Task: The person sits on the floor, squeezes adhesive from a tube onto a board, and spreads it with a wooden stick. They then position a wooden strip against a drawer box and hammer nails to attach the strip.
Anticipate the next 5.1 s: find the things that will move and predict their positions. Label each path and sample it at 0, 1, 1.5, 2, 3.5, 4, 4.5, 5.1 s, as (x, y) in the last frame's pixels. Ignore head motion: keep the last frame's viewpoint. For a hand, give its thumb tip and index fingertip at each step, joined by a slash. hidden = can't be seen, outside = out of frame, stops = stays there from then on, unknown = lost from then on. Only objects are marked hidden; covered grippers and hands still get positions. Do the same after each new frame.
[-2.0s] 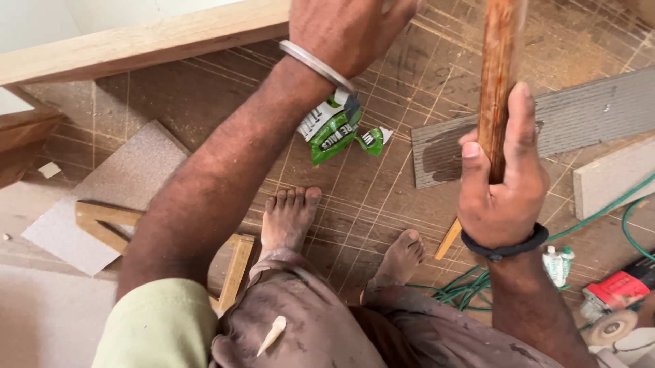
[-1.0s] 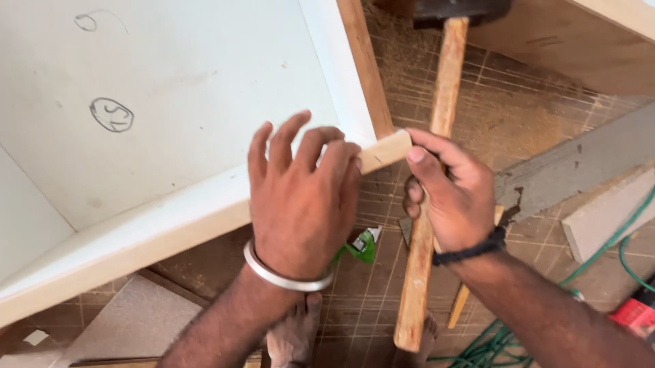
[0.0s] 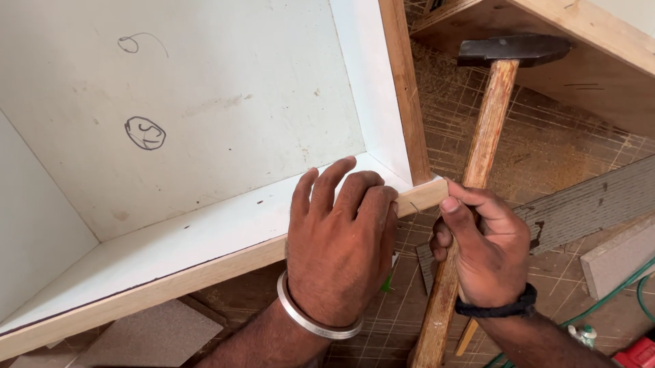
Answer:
wooden-handled hammer: (474, 184) (473, 199) (471, 201) (490, 208) (479, 315) (448, 308) (503, 334) (523, 330)
long pale wooden strip: (210, 272) (205, 281) (225, 263) (217, 268) (209, 248) (213, 249) (212, 266) (218, 243)
left hand: (391, 209)/(381, 197) (391, 209)/(381, 197) (402, 225)/(390, 193) (400, 219)/(387, 186) (395, 203)/(381, 175) (389, 208)/(382, 179) (413, 221)/(403, 181) (412, 175)/(410, 157)
right hand: (450, 204)/(442, 188) (447, 203)/(442, 188) (453, 196)/(451, 182) (468, 207)/(484, 170) (447, 347)/(482, 347) (446, 354)/(468, 335) outside/(522, 354) (495, 356)/(550, 326)

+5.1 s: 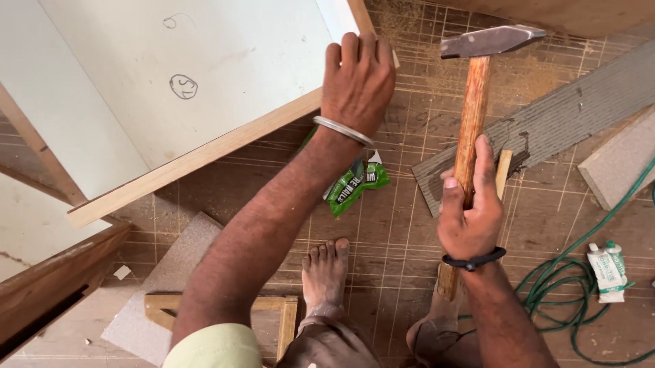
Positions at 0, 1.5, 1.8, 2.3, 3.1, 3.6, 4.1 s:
wooden-handled hammer: (468, 148) outside (582, 22) (569, 35) (553, 14) hidden hidden
long pale wooden strip: (241, 137) (250, 172) (250, 168) (246, 166) (240, 167) (237, 171) (227, 162)
left hand: (377, 68)/(370, 50) (360, 40)/(346, 41) (361, 40)/(347, 41) (365, 38)/(349, 39) (362, 42)/(346, 40) (361, 44)/(343, 43) (365, 57)/(340, 44)
right hand: (451, 177)/(486, 138) outside outside outside (598, 12)/(595, 6) unknown

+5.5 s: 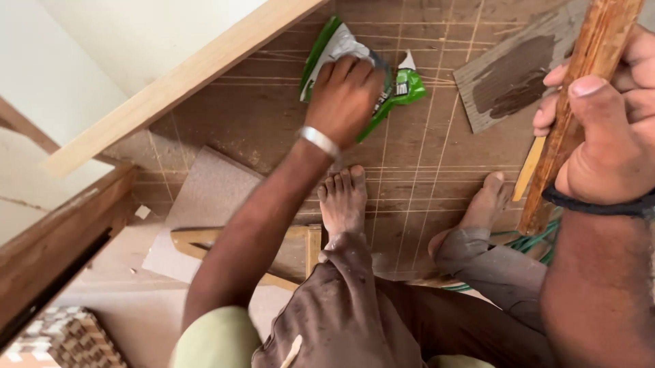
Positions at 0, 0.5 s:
wooden-handled hammer: (599, 46) (612, 45)
left hand: (370, 92)/(374, 78) (375, 70)/(373, 63)
right hand: (589, 89)/(590, 57) (595, 94)/(593, 72)

